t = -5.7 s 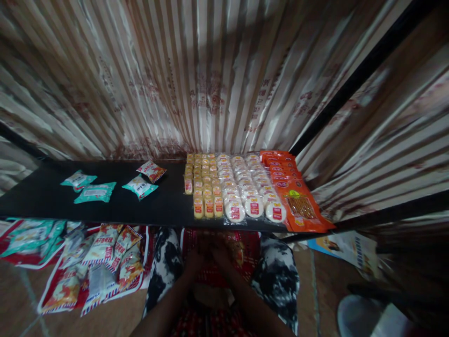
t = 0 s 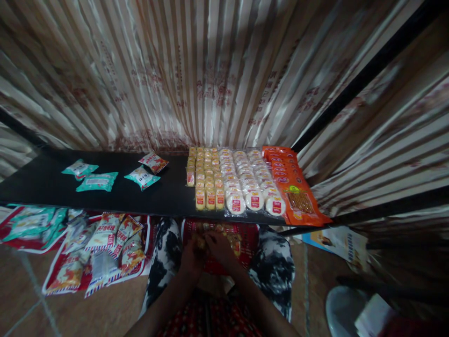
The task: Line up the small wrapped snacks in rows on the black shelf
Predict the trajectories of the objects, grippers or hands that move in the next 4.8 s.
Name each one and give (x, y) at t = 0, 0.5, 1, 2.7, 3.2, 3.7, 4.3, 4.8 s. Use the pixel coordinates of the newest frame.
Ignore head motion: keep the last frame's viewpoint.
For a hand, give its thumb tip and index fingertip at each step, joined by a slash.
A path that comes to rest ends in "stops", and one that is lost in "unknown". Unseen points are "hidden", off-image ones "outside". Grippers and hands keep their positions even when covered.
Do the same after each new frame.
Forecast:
small yellow wrapped snack with red label: (200, 242) hidden hidden (190, 237) (189, 227) (188, 221) (185, 210) (184, 202)
left hand: (197, 239)/(201, 237) (197, 239)/(201, 239) (199, 241)/(201, 241) (188, 243)/(188, 238) (186, 241)/(186, 231) (186, 235)/(186, 225) (186, 217)/(183, 211) (183, 211)/(182, 203)
right hand: (206, 235)/(201, 237) (202, 238)/(198, 242) (204, 237)/(199, 240) (199, 235)/(193, 237) (197, 232)/(192, 229) (196, 230)/(192, 223) (193, 221)/(189, 212) (190, 217)/(185, 208)

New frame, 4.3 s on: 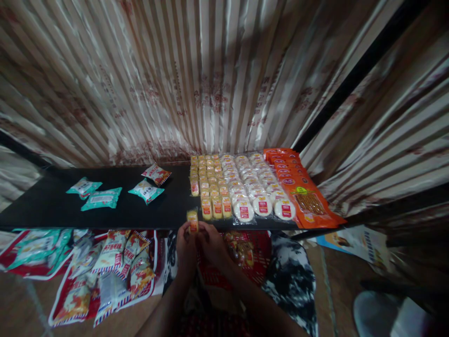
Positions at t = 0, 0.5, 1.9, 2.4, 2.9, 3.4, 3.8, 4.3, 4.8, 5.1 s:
small yellow wrapped snack with red label: (192, 222) (190, 213) (193, 195) (195, 193) stops
left hand: (193, 230)/(189, 224) (189, 223)/(188, 215) (191, 202)/(192, 197) (192, 201)/(194, 194) (192, 202)/(195, 197) (192, 202)/(195, 195) (193, 202)/(195, 196) (189, 204)/(193, 199) (189, 206)/(193, 202) (191, 195)/(194, 189)
right hand: (201, 233)/(196, 224) (198, 229)/(192, 220) (191, 215)/(191, 202) (189, 213)/(190, 200) (189, 214)/(192, 200) (190, 214)/(192, 199) (190, 214)/(192, 199) (189, 216)/(189, 202) (194, 220)/(189, 208) (202, 205)/(195, 194)

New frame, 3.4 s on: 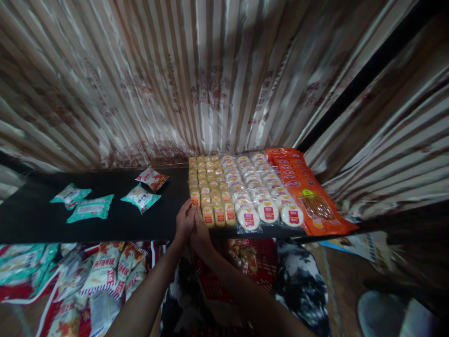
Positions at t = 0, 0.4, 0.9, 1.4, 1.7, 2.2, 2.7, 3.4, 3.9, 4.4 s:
left hand: (192, 209)/(194, 201) (192, 210)/(195, 202) (189, 212)/(192, 206) (189, 215)/(193, 210) (190, 202)/(194, 195) (193, 176)/(193, 169) (197, 170)/(198, 166) stops
right hand: (189, 222)/(191, 206) (189, 223)/(191, 206) (189, 226)/(188, 210) (195, 231)/(188, 218) (203, 215)/(195, 202) (206, 183)/(206, 172) (203, 175)/(204, 165) stops

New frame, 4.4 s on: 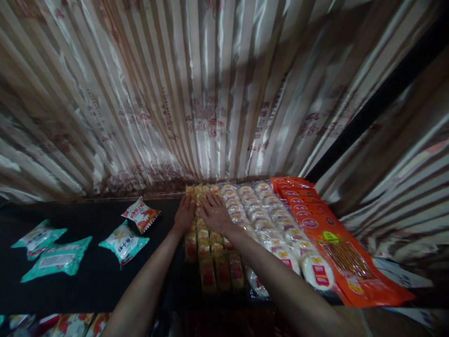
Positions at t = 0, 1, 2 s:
left hand: (192, 201)/(192, 195) (194, 222)/(190, 211) (197, 252)/(189, 231)
right hand: (200, 209)/(201, 198) (202, 226)/(201, 212) (220, 255)/(220, 233)

